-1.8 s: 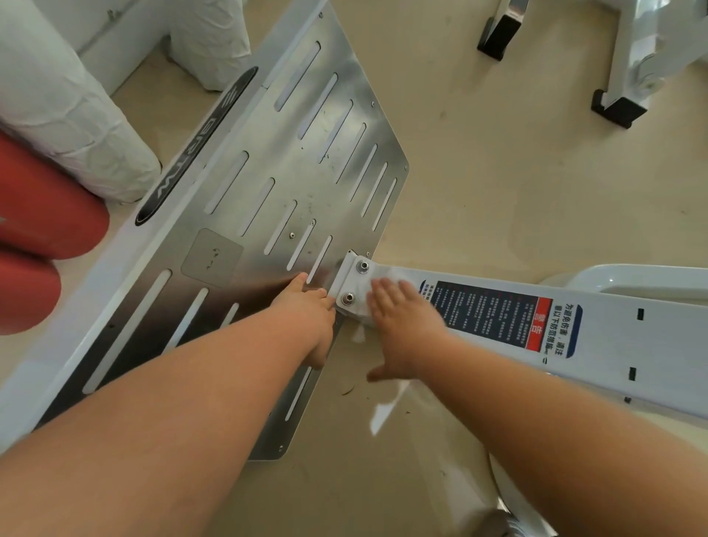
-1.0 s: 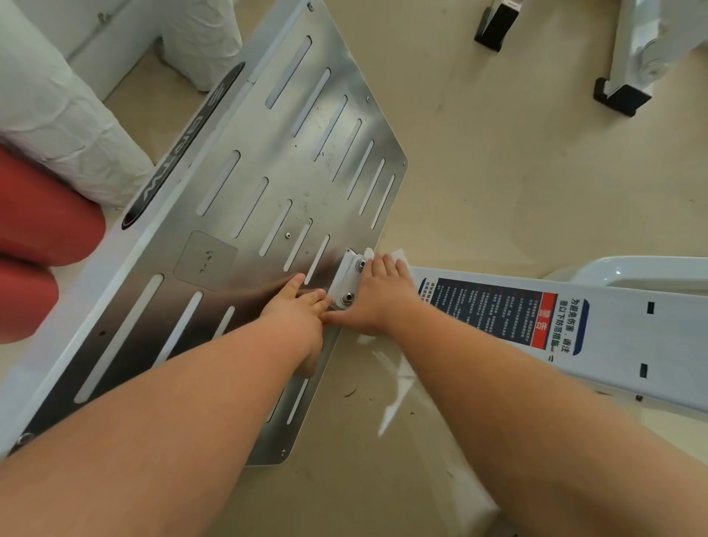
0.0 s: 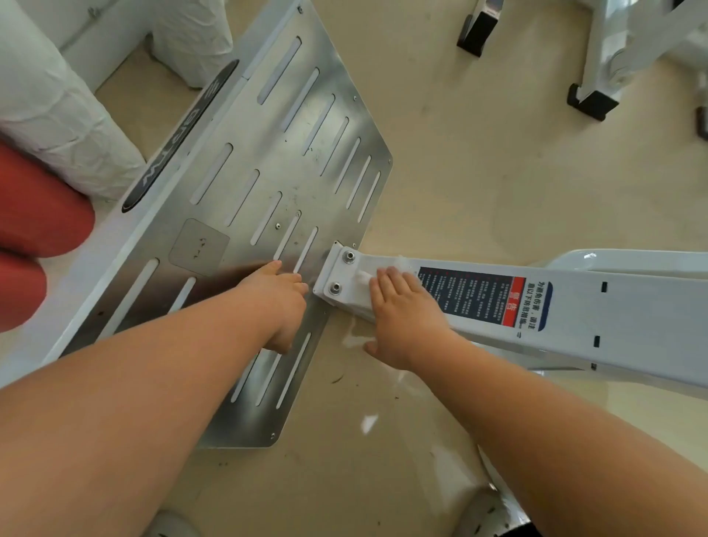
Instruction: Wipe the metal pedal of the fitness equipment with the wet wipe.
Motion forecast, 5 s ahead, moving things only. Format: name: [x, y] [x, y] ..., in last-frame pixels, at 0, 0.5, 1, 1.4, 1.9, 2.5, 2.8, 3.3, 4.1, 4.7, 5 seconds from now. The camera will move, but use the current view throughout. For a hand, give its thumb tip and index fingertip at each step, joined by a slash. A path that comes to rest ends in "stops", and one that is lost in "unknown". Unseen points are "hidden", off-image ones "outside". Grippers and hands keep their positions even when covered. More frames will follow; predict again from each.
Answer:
white wet wipe: [371, 277] [461, 272] [492, 284] [500, 307] [512, 316] [644, 269] [492, 307] [508, 299] [672, 288] outside outside
left hand: [290, 339]/[299, 305] [361, 348]/[388, 296] [364, 334]/[404, 280] [397, 362]/[443, 299] [415, 363]/[445, 297] [436, 375]/[453, 295] [429, 373]/[452, 296] [439, 376]/[461, 296] [497, 356]/[477, 324] [531, 392]/[562, 294] [624, 441]/[609, 327]
right hand: [361, 334]/[372, 268] [438, 341]/[461, 268] [477, 363]/[503, 277] [478, 392]/[496, 298] [490, 407]/[515, 305] [549, 342]/[617, 254] [471, 385]/[471, 300] [485, 378]/[511, 293] [587, 367]/[674, 286] [633, 414]/outside outside

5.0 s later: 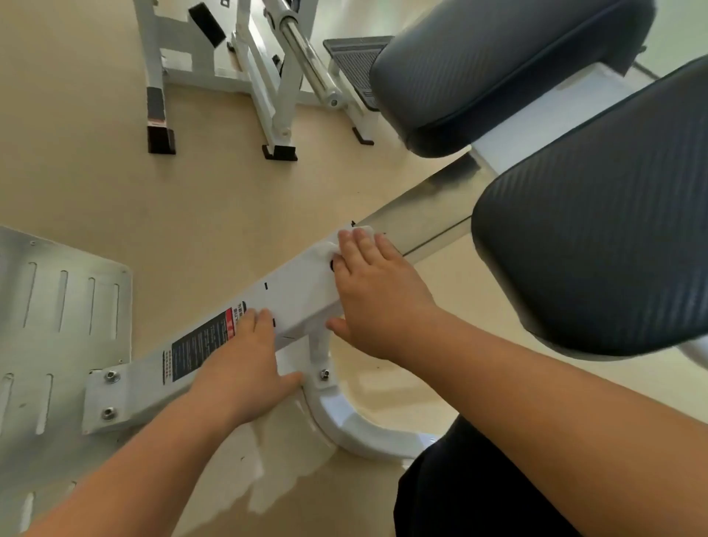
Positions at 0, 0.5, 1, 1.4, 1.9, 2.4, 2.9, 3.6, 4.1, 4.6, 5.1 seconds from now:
white wet wipe: [354, 233] [292, 264] [296, 262] [388, 209] [394, 190] [361, 242] [359, 225] [289, 249] [266, 268] [246, 289] [188, 366]
left hand: [306, 370]/[272, 309] [286, 366]/[260, 319] [300, 349]/[266, 282] [310, 332]/[278, 267] [339, 331]/[313, 253] [336, 336]/[310, 255] [313, 333]/[303, 259] [251, 375]/[228, 311] [234, 424]/[199, 348] [223, 447]/[198, 361] [191, 463]/[160, 389]
right hand: [324, 312]/[336, 239] [292, 340]/[285, 261] [287, 345]/[299, 253] [335, 280]/[387, 212] [327, 250]/[385, 191] [326, 322]/[364, 251] [322, 296]/[358, 228] [267, 320]/[284, 248] [261, 339]/[268, 272] [253, 357]/[239, 295] [205, 420]/[176, 379]

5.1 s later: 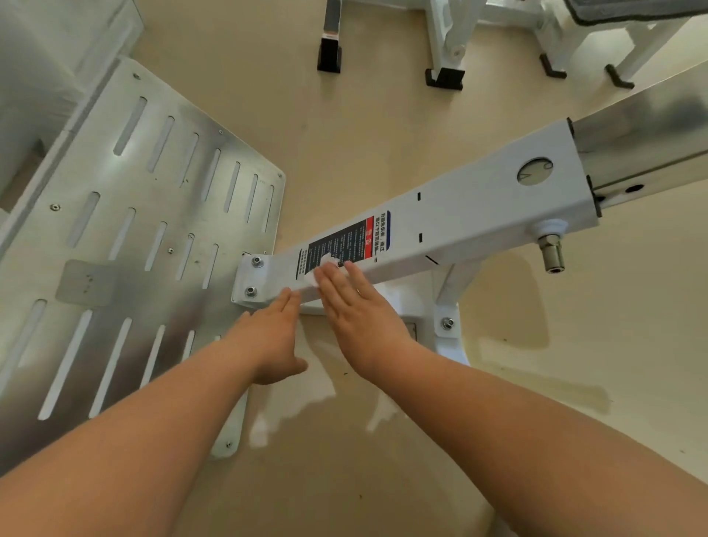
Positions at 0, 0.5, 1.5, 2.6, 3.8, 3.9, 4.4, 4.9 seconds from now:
white wet wipe: [325, 267] [508, 252] [450, 257] [399, 263] [408, 270] [410, 269] [356, 285] [278, 297]
left hand: [309, 358]/[297, 283] [382, 259]/[382, 202] [370, 265]/[393, 245] [367, 250]/[398, 243] [361, 231]/[387, 236] [360, 228]/[387, 232] [297, 248]/[324, 264] [275, 275]/[294, 285]
right hand: [330, 324]/[313, 275] [430, 323]/[502, 258] [376, 287]/[447, 251] [363, 316]/[405, 267] [414, 272]/[426, 267] [424, 264]/[433, 260] [358, 286]/[371, 282] [275, 298]/[283, 287]

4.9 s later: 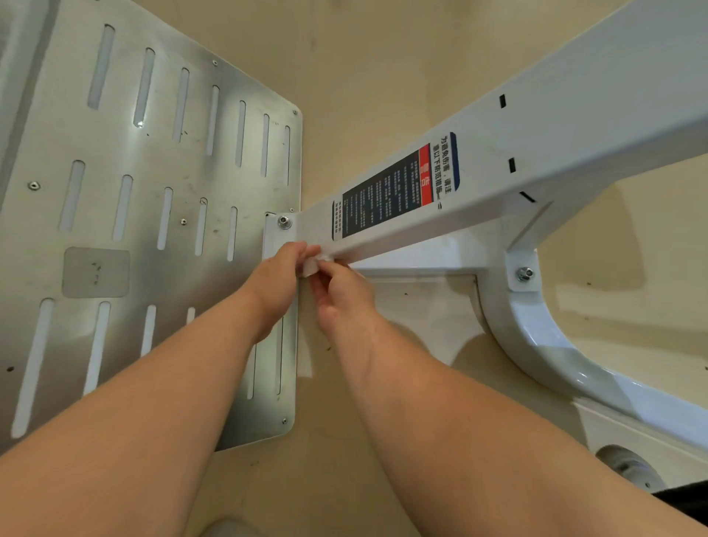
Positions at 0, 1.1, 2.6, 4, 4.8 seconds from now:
white wet wipe: [313, 265] [447, 242] [463, 235] [436, 230] [449, 235]
left hand: [306, 241]/[329, 249] [419, 286]/[366, 211] [408, 299]/[371, 209] [374, 294]/[377, 208] [366, 298]/[375, 214]
right hand: [309, 266]/[318, 252] [426, 302]/[439, 251] [424, 294]/[459, 236] [402, 292]/[429, 227] [362, 295]/[354, 245]

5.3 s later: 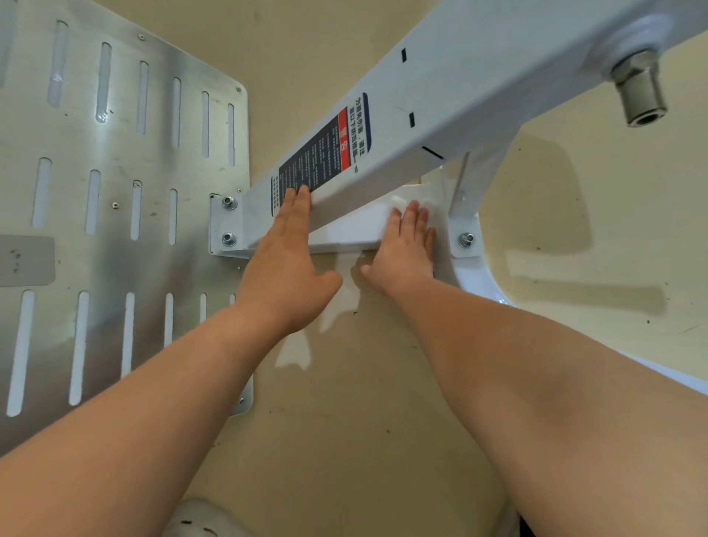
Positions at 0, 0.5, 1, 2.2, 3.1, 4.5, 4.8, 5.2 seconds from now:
white wet wipe: [405, 207] [408, 201] [415, 195] [370, 224] [401, 242] [526, 164] [492, 146] [482, 186]
left hand: [328, 269]/[303, 182] [326, 265]/[304, 178] [343, 269]/[301, 182] [337, 267]/[300, 181] [357, 238]/[317, 153] [415, 278]/[393, 141] [437, 277]/[402, 140] [431, 278]/[403, 136]
right hand: [366, 266]/[399, 206] [369, 268]/[400, 202] [383, 261]/[401, 199] [345, 296]/[358, 230] [378, 304]/[398, 238] [502, 262]/[514, 180] [476, 236]/[484, 152] [468, 252]/[458, 195]

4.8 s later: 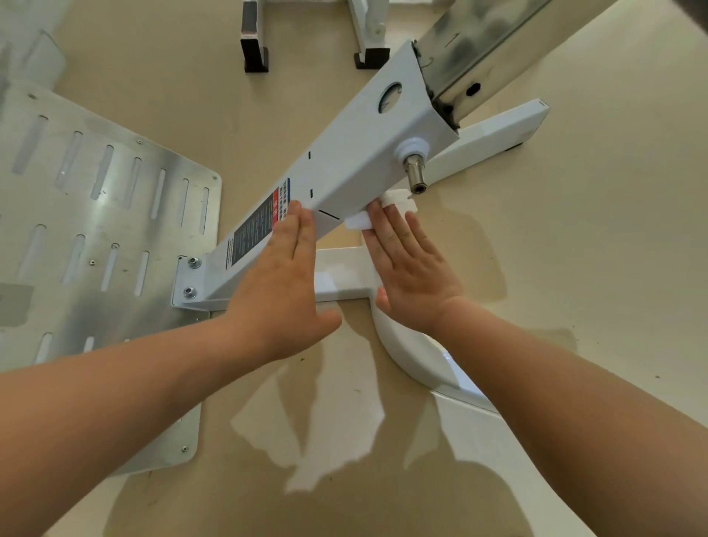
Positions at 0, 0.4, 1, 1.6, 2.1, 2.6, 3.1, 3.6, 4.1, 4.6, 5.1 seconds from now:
white wet wipe: [381, 210] [388, 241] [379, 254] [385, 296] [383, 327] [410, 328] [438, 363] [418, 350] [411, 342] [502, 373] [498, 377]
left hand: [338, 302]/[303, 204] [332, 303]/[301, 201] [329, 305]/[298, 202] [326, 306]/[314, 209] [341, 349]/[357, 284] [356, 337]/[393, 294] [354, 341]/[384, 300] [354, 345]/[385, 301] [358, 349]/[386, 302] [361, 353]/[386, 302] [361, 355]/[383, 303]
right hand: [384, 278]/[370, 214] [385, 294]/[369, 248] [372, 314]/[363, 265] [374, 346]/[380, 299] [369, 377]/[378, 331] [374, 375]/[400, 322] [402, 408]/[451, 354] [389, 408]/[418, 340] [366, 396]/[410, 333] [436, 402]/[504, 361] [438, 411]/[490, 359]

